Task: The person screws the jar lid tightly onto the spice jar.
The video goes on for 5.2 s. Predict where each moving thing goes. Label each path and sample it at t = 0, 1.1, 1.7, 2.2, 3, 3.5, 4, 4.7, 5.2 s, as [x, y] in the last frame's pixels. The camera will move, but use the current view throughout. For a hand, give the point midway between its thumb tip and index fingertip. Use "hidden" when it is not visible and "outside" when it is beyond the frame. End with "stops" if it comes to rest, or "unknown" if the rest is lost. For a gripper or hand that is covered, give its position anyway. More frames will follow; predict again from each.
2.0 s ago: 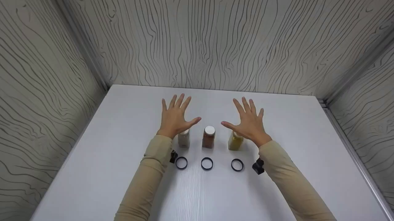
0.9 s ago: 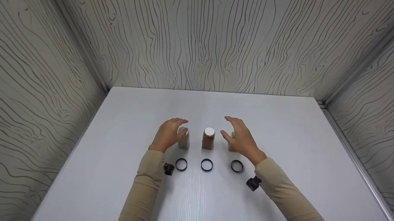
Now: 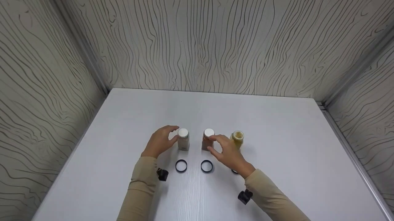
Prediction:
left hand: [183, 137] [184, 143] [188, 142] stops
right hand: [213, 148] [197, 163] [193, 167] [190, 169] [188, 171] [187, 171] [186, 172] [186, 170] [185, 166]

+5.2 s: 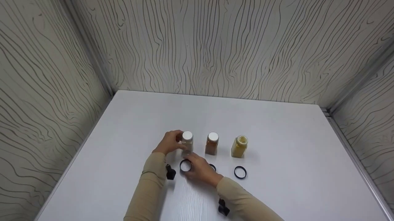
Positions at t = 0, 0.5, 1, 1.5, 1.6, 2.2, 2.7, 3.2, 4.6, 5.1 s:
black jar lid: [186, 166] [187, 165] [187, 165] [188, 163] [188, 163] [189, 161] stops

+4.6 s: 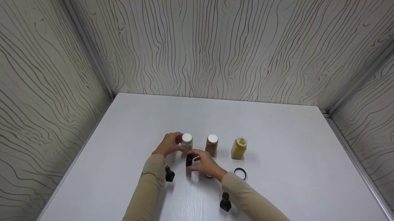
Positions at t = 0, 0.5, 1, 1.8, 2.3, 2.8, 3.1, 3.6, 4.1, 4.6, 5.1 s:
black jar lid: [189, 161] [189, 160] [189, 160] [188, 159] [188, 157] [188, 156] [188, 155] [189, 154] stops
right hand: [192, 166] [192, 165] [191, 166] [190, 164] [191, 163] [191, 162] [191, 161] [191, 159] [192, 158] stops

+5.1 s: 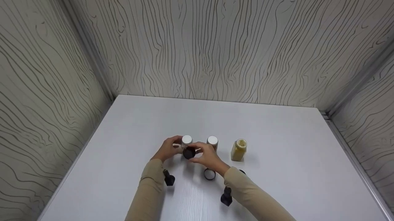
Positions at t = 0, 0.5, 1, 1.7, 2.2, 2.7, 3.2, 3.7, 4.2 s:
black jar lid: [189, 153] [191, 151] [192, 148] [191, 149] [190, 146] [190, 142] [189, 140] stops
right hand: [192, 158] [194, 155] [195, 154] [193, 154] [193, 152] [192, 147] [193, 145] stops

